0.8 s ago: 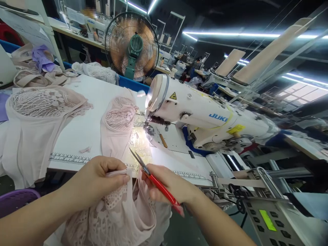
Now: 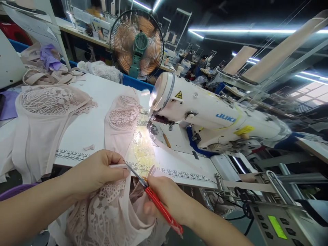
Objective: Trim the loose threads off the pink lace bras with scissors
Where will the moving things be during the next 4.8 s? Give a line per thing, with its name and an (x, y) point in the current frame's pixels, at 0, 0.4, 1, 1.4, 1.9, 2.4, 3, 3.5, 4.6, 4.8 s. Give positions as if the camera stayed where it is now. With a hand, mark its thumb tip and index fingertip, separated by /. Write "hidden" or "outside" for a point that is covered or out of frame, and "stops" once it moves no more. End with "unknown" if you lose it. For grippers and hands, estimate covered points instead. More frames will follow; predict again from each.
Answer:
red-handled scissors: (147, 187) (146, 187) (149, 184) (148, 183) (143, 175) (134, 171) (137, 178) (150, 183) (149, 188) (149, 188)
left hand: (132, 171)/(121, 178) (132, 173)/(120, 176) (126, 177)/(117, 182) (126, 175)/(117, 180) (122, 168)/(115, 174) (114, 171)/(112, 168) (114, 174)/(117, 174) (115, 175)/(115, 179) (124, 180)/(112, 185) (125, 180)/(113, 186)
right hand: (135, 210)/(152, 198) (135, 200)/(148, 199) (138, 207)/(159, 191) (144, 195)/(159, 191) (118, 203)/(139, 180) (113, 185)/(128, 176) (129, 197)/(143, 180) (145, 195)/(160, 184) (146, 200)/(159, 191) (146, 200)/(160, 192)

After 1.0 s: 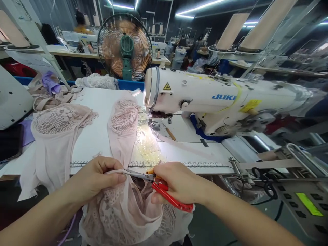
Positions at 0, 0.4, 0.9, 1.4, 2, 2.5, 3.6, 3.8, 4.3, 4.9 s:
red-handled scissors: (155, 180) (155, 179) (143, 172) (136, 170) (142, 176) (157, 179) (157, 183) stops
pink lace bra: (126, 210) (127, 210) (128, 211) (121, 212) (126, 211) (129, 210) (131, 212) stops
left hand: (128, 176)/(122, 182) (128, 174)/(122, 180) (124, 169)/(119, 175) (118, 173)/(116, 170) (119, 175)/(121, 175) (120, 176)/(121, 180) (128, 179)/(119, 185) (128, 179)/(120, 186) (130, 181)/(123, 187) (129, 179)/(120, 183)
right hand: (148, 202)/(165, 184) (153, 191)/(166, 184) (121, 200)/(141, 177) (118, 185)/(132, 175) (137, 194)/(148, 176) (154, 190)/(167, 178) (155, 195)/(166, 185) (155, 195)/(167, 186) (157, 191)/(168, 188) (159, 197)/(169, 191)

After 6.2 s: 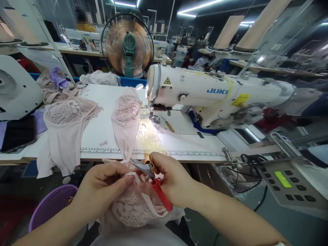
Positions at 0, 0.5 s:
pink lace bra: (134, 204) (136, 197)
right hand: (138, 189)/(149, 176) (138, 180)/(144, 172)

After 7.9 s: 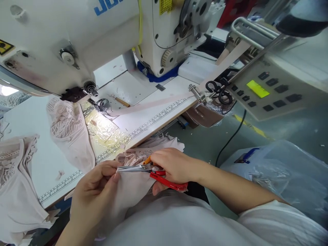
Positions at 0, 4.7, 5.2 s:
red-handled scissors: (153, 171) (102, 183) (105, 207)
pink lace bra: (69, 128) (117, 169) (131, 180)
right hand: (156, 176)/(160, 171) (95, 199)/(99, 188) (108, 215)/(100, 205)

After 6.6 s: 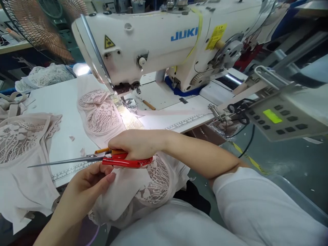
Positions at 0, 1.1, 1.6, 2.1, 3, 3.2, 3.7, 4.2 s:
red-handled scissors: (105, 159) (139, 181) (129, 180) (129, 176) (129, 170) (135, 153) (111, 160) (99, 170)
pink lace bra: (136, 188) (114, 193) (109, 196) (108, 199) (113, 199) (114, 196) (114, 201) (112, 205)
left hand: (115, 171)/(111, 176) (101, 168)/(100, 176) (101, 169)/(99, 178) (98, 170)/(98, 180) (100, 171)/(104, 176) (97, 173)/(102, 175) (100, 176)/(100, 180) (105, 182)/(105, 183)
right hand: (116, 164)/(124, 155) (149, 197)/(155, 188) (138, 194)/(142, 190) unknown

